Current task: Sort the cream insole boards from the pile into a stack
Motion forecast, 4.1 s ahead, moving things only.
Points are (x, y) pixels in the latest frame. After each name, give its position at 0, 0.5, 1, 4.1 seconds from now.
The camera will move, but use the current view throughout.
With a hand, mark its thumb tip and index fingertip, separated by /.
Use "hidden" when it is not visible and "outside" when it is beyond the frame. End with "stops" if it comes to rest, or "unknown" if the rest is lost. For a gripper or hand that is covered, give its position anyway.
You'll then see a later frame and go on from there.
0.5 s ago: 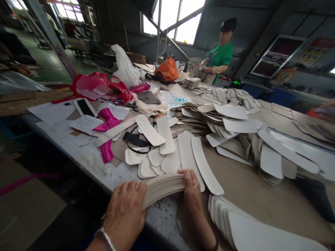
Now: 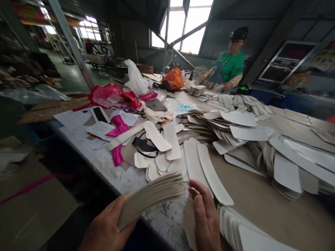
stack of cream insole boards: (152, 197) (92, 229) outside outside
left hand: (135, 214)/(134, 199) outside/(73, 236) outside outside
right hand: (197, 196)/(192, 183) (129, 232)/(124, 208) outside/(40, 234) outside

